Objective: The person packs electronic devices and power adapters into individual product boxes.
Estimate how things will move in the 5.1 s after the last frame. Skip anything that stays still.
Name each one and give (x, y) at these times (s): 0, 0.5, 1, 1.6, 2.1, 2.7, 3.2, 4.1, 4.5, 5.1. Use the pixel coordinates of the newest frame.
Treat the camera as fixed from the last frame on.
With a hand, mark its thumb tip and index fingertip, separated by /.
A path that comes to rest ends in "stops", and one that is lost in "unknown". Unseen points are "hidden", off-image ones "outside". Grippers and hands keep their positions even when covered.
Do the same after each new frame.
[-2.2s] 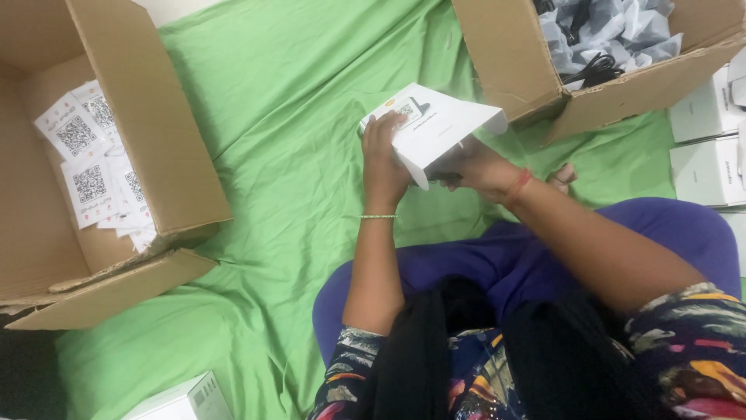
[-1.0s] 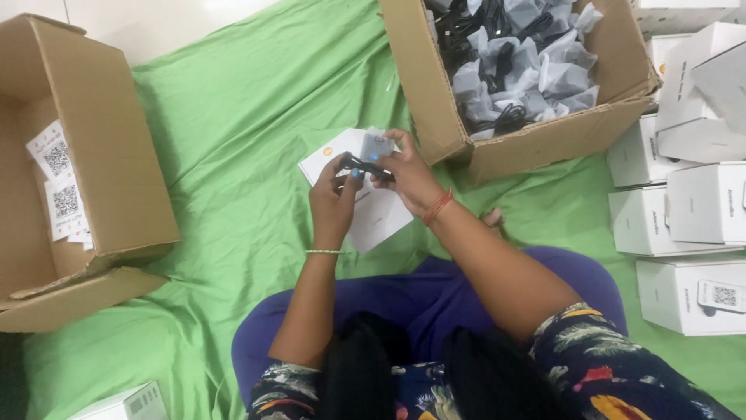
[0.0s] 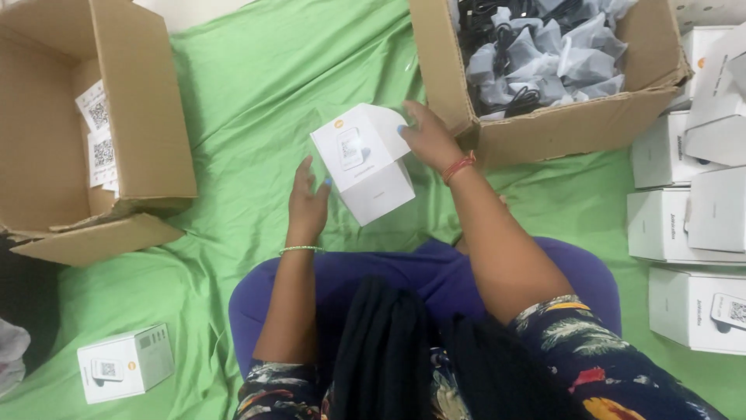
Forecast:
white product box: (364, 161) (348, 155) (334, 134) (346, 144) (343, 145) (341, 148) (346, 153) (346, 152) (348, 150) (337, 141)
left hand: (331, 184)/(309, 156) (351, 215)/(316, 139) (318, 168)/(291, 122) (320, 173)/(309, 134) (345, 179)/(314, 138) (351, 192)/(316, 141) (347, 189)/(316, 140) (347, 195)/(312, 141) (343, 202)/(322, 152) (299, 145)/(305, 128)
right hand: (404, 124)/(407, 100) (399, 149)/(393, 120) (395, 136)/(383, 123) (395, 150)/(388, 133) (394, 112)/(387, 93) (374, 159)/(377, 119) (375, 172)/(382, 132) (385, 185)/(404, 160) (391, 190)/(404, 155) (391, 119)/(394, 139)

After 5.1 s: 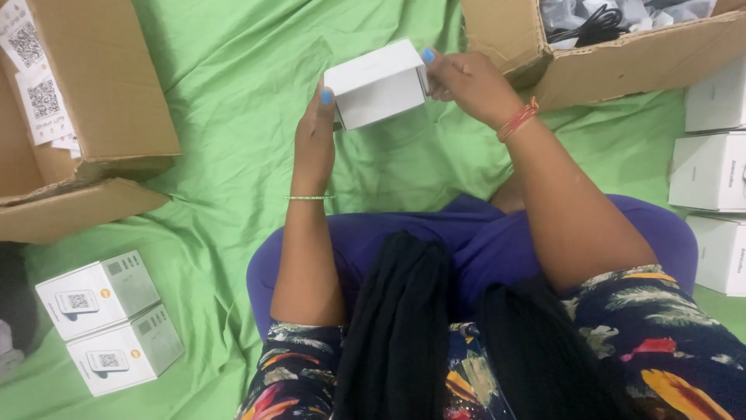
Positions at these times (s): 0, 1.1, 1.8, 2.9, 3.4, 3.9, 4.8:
white product box: (377, 85) (379, 74) (375, 73) (359, 73) (365, 77) (371, 79) outside
left hand: (324, 93)/(326, 73) (329, 91)/(334, 82) (328, 82)/(330, 81) (312, 90)/(311, 85) (330, 95)/(299, 45) (343, 106)/(301, 73) outside
right hand: (431, 58)/(430, 83) (426, 73)/(435, 80) (423, 74)/(433, 85) (411, 81)/(416, 76) (400, 98)/(412, 18) (405, 95)/(416, 38) outside

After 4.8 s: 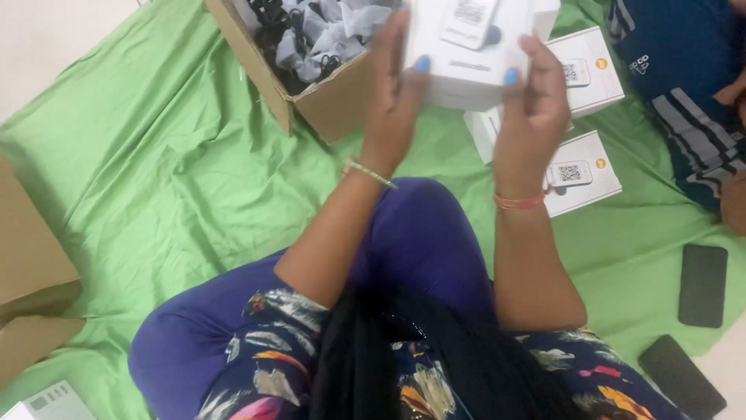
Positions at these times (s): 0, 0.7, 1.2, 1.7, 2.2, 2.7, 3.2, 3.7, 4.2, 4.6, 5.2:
white product box: (469, 49) (569, 78) stops
white product box: (47, 405) (47, 405) (47, 405) (47, 405) outside (88, 273) (244, 170) (250, 168) (234, 169) stops
left hand: (422, 68)/(404, 26) (391, 71)/(376, 30) (102, 274)/(83, 257) outside outside (95, 312)/(44, 327) (253, 200)/(252, 215) (223, 208)/(226, 197) (212, 197)/(218, 193) (201, 201)/(208, 192) (200, 208)/(221, 193)
right hand: (508, 76)/(522, 42) (417, 95)/(413, 67) (123, 282)/(98, 276) outside outside (126, 260)/(129, 235) (264, 197)/(253, 151) (270, 188)/(277, 154) (252, 201)/(238, 150) (264, 197)/(216, 185) (246, 183)/(233, 178)

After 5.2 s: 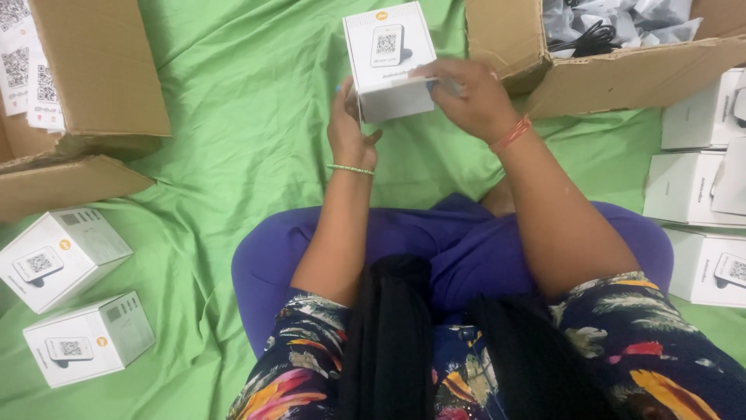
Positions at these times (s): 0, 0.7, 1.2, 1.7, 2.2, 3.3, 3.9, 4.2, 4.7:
wrapped power adapter with black cable: hidden hidden hidden (407, 76) hidden hidden (404, 125) (447, 142) (537, 23)
white product box: (390, 61) (397, 67) (399, 69) (403, 67) (396, 61) (398, 68) (394, 77) (398, 76) (453, 104)
wrapped power adapter with black cable: hidden hidden hidden (407, 76) hidden hidden (404, 125) (447, 142) (537, 23)
left hand: (334, 87)/(351, 80) (388, 108)/(358, 84) (388, 93)/(347, 50) (375, 77)/(356, 46) (377, 80)/(365, 62) (375, 79)/(365, 57) (373, 79)/(354, 52) (377, 130)/(334, 102) (556, 72)/(527, 13)
right hand: (429, 88)/(416, 74) (440, 58)/(439, 46) (461, 27)/(459, 11) (408, 124)/(396, 114) (371, 96)/(380, 71) (385, 100)/(387, 90) (401, 125)/(419, 101) (457, 141)/(446, 118) (555, 18)/(529, 15)

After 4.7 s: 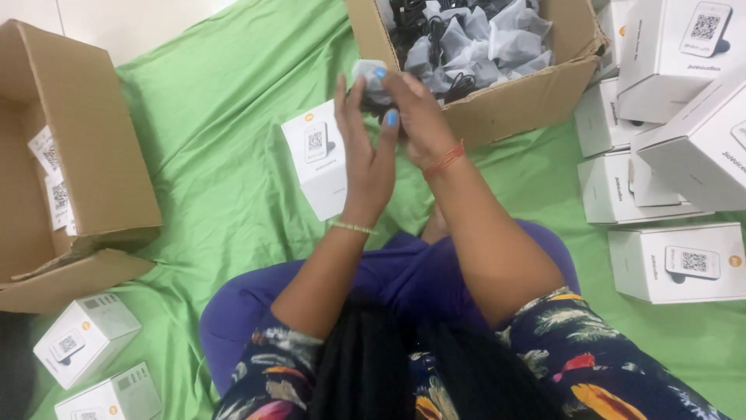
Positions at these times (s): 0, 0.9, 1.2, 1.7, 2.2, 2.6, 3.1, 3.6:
white product box: (317, 157) (326, 162) (322, 161) (294, 151) (303, 156) (302, 159) (308, 155) (309, 162)
left hand: (386, 119)/(354, 83) (313, 188)/(295, 171) (312, 181)/(300, 175) (261, 171)/(266, 163) (260, 166)/(277, 176) (259, 160)/(248, 141) (282, 161)/(272, 155) (273, 165)/(273, 152)
right hand: (384, 80)/(371, 81) (351, 172)/(356, 161) (342, 170)/(359, 163) (328, 132)/(346, 153) (338, 149)/(353, 151) (339, 159)/(350, 146) (333, 155)/(328, 115) (326, 142)/(330, 131)

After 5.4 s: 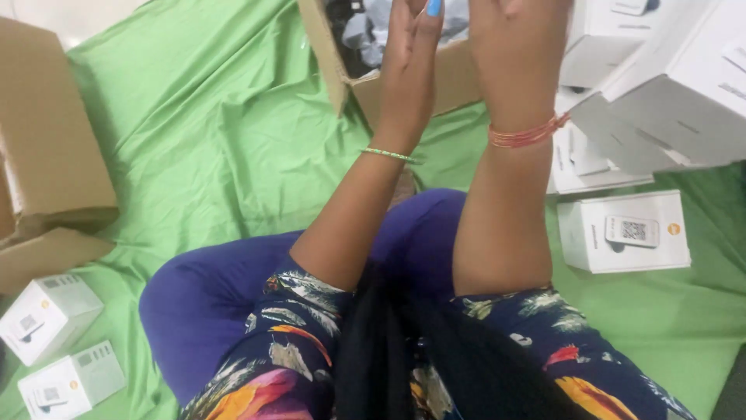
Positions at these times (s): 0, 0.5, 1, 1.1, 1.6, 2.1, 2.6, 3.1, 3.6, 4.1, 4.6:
white product box: (70, 383) (70, 383) (70, 383) (70, 383) (83, 356) (104, 354) (109, 328) (245, 151) (300, 122) (307, 131) (304, 121)
left hand: (432, 15)/outside (176, 155)/(166, 139) (4, 387)/outside (11, 413)/outside (82, 363)/(55, 391) (60, 383)/(40, 403) (31, 378)/(38, 374) (147, 192)/(175, 189) (245, 137)/(274, 133) (244, 138)/(276, 128) (245, 140)/(264, 125)
right hand: outside (222, 162)/(196, 146) (63, 322)/(34, 313) (67, 337)/(38, 325) (104, 354)/(71, 326) (98, 346)/(82, 304) (92, 318)/(96, 285) (186, 153)/(178, 109) (315, 156)/(270, 127) (310, 180)/(266, 136) (298, 138)/(292, 129)

